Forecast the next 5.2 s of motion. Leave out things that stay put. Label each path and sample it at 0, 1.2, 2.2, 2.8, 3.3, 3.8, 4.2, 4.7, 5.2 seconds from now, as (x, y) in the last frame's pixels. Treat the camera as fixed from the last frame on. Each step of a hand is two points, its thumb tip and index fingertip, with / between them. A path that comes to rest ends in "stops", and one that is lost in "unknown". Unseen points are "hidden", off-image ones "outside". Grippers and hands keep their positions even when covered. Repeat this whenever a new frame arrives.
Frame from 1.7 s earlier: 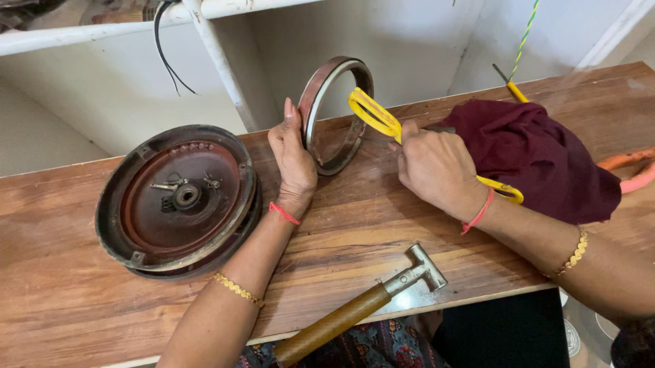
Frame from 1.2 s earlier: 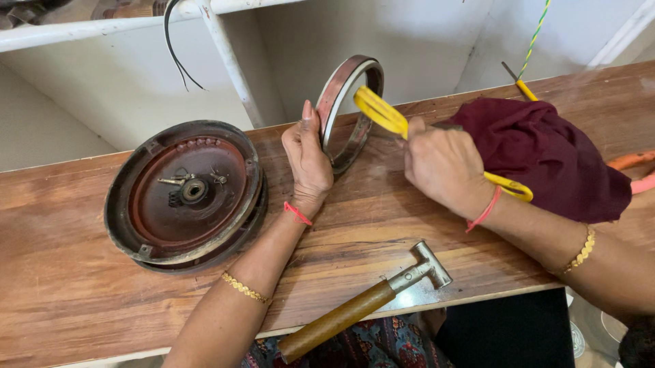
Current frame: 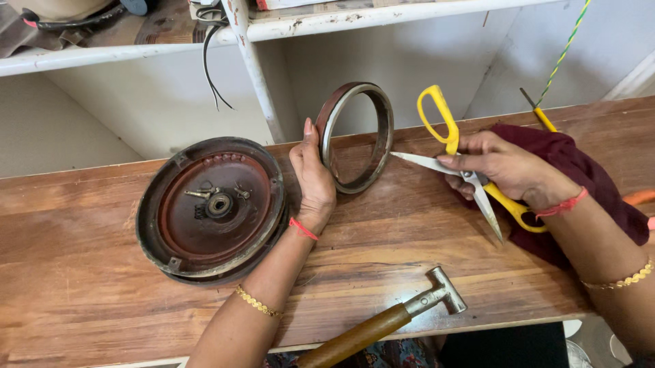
metal ring with red outer band: (355, 138) (390, 182) (413, 188) (412, 185) (410, 177) (491, 161) stops
yellow-handled scissors: (468, 175) (577, 191) stops
reddish-brown fan motor cover with silver bearing: (213, 205) (213, 205) (213, 205) (214, 201) (214, 204) (208, 203) (206, 208) (222, 199) (349, 186)
left hand: (304, 126)/(323, 151) (351, 147)/(360, 154) (377, 156)/(348, 122) (172, 201)/(148, 205) (174, 207)/(149, 209) (163, 205)/(138, 214) (163, 207)/(134, 218) (174, 182)/(146, 178) (311, 171)/(283, 168)
right hand: (441, 162)/(444, 171) (428, 164)/(441, 135) (443, 176)/(447, 153) (438, 168)/(444, 147) (431, 143)/(451, 138) (522, 145)/(541, 136) (442, 137)/(466, 119) (283, 190)/(297, 192) (391, 185)/(406, 168)

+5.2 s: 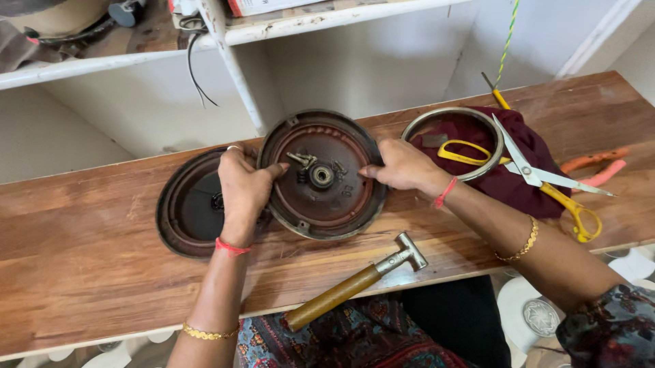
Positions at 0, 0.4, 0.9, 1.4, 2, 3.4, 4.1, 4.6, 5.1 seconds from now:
reddish-brown fan motor cover with silver bearing: (321, 176) (336, 179) stops
bunch of metal bolts: (303, 159) (303, 159) (303, 159) (315, 157) hidden (327, 155) (387, 108) (371, 151) (327, 160)
left hand: (283, 164)/(258, 162) (298, 175)/(277, 166) (303, 175)/(286, 163) (315, 169)/(327, 150) (312, 178)/(325, 163) (336, 168)/(333, 138) (328, 140)/(318, 130) (322, 137)/(314, 127) (331, 133)/(351, 147)
right hand: (359, 173)/(373, 157) (377, 179)/(396, 172) (384, 132)/(392, 130) (371, 183)/(357, 164) (357, 179)/(362, 168) (344, 160)/(336, 139) (399, 107)/(396, 98) (386, 155)/(377, 147) (346, 161)/(338, 145)

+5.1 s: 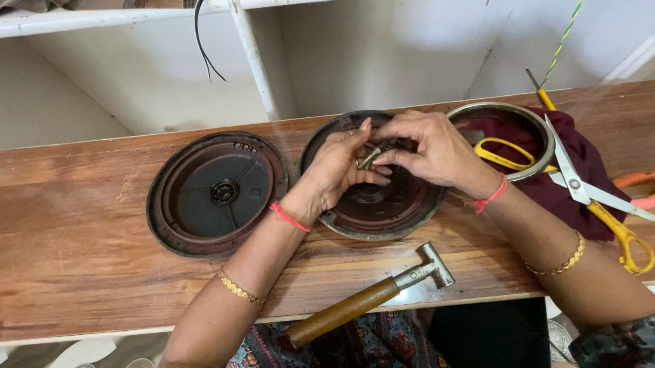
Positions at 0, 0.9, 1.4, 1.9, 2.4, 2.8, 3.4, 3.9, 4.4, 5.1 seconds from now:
bunch of metal bolts: (372, 155) hidden hidden (354, 155) (354, 156) (323, 165) (284, 176) (250, 186) stops
small black terminal block: hidden hidden hidden (375, 135) (352, 166) (330, 144) (283, 179) (246, 207) stops
left hand: (367, 122)/(386, 140) (345, 186)/(344, 162) (341, 169)/(341, 150) (366, 139)/(368, 132) (348, 116)/(374, 139) (341, 118)/(353, 120) (263, 172)/(257, 164) (264, 157)/(249, 146) (343, 180)/(346, 154) (339, 181)/(351, 154)
right hand: (382, 157)/(375, 137) (389, 167)/(362, 139) (392, 173)/(372, 152) (394, 177)/(379, 161) (385, 142)/(382, 122) (390, 136)/(381, 126) (394, 170)/(374, 148) (398, 169)/(384, 156) (392, 175)/(385, 163) (396, 176)/(390, 162)

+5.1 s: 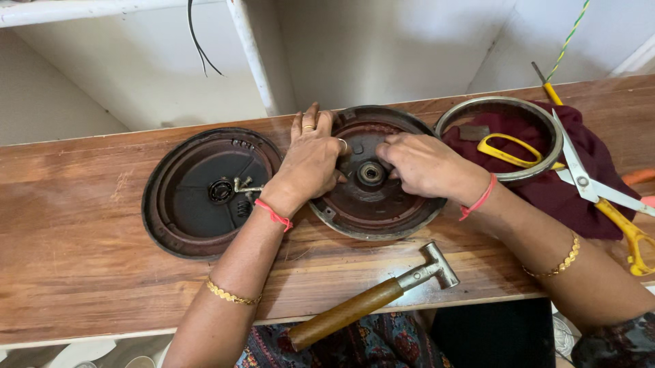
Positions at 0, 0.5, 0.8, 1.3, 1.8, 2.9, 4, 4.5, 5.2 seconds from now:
left hand: (338, 181)/(350, 153) (338, 172)/(343, 149) (342, 180)/(343, 158) (339, 174)/(341, 158) (344, 177)/(337, 158) (371, 155)/(374, 143) (253, 157)/(252, 148) (260, 152)/(255, 145) (346, 145)/(329, 135)
right hand: (397, 176)/(389, 161) (388, 152)/(383, 143) (381, 157)/(377, 151) (382, 160)/(378, 152) (379, 157)/(377, 148) (378, 140)/(373, 134) (382, 139)/(378, 134) (396, 143)/(409, 116) (393, 123)/(406, 105)

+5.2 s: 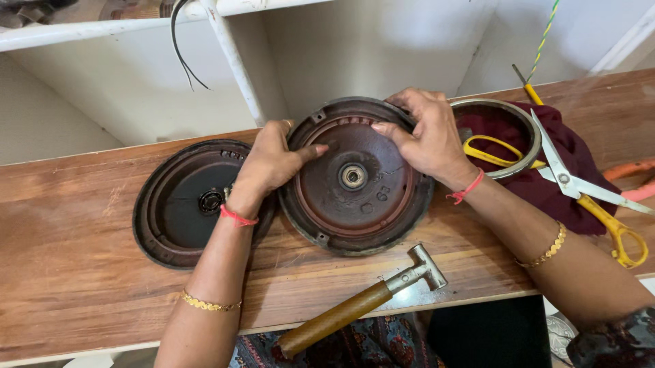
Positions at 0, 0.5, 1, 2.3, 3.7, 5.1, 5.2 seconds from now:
metal ring with red outer band: (485, 138) (485, 138) (485, 138) (485, 138) (485, 136) (436, 197) (436, 197)
yellow-handled scissors: (563, 178) (563, 178) (563, 178) (563, 178) (563, 178) (558, 168) (552, 169)
reddish-brown fan motor cover with silver bearing: (353, 176) (367, 128) (398, 154) (341, 123) (338, 125) (318, 119) (322, 118)
left hand: (328, 148)/(312, 139) (320, 153)/(328, 115) (358, 175)/(367, 139) (292, 116)/(284, 98) (289, 119)/(283, 102) (274, 117)/(267, 101) (273, 115)/(266, 98)
right hand: (373, 125)/(386, 106) (407, 108)/(435, 86) (446, 170)/(404, 113) (392, 112)/(389, 83) (508, 184)/(510, 143) (544, 188)/(547, 153) (541, 190)/(532, 152)

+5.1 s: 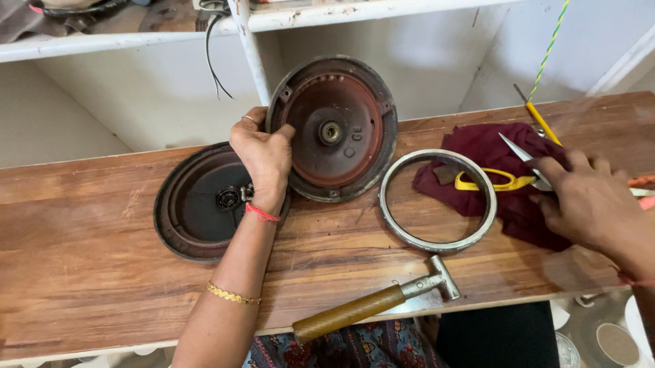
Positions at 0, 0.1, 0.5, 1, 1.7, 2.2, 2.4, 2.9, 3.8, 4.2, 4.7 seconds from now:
yellow-handled scissors: (553, 180) (547, 180) (566, 167) (493, 131) (418, 132) (414, 138) (413, 142) (404, 144) (416, 131) (412, 133) (427, 132)
right hand: (540, 199)/(542, 167) (537, 202)/(528, 166) (577, 187)/(545, 149) (494, 145)/(473, 119) (389, 133)/(399, 127) (391, 142)/(392, 133) (388, 146)/(390, 137) (385, 150)/(383, 138) (393, 136)/(395, 130) (390, 143)/(390, 136) (401, 128)/(399, 125)

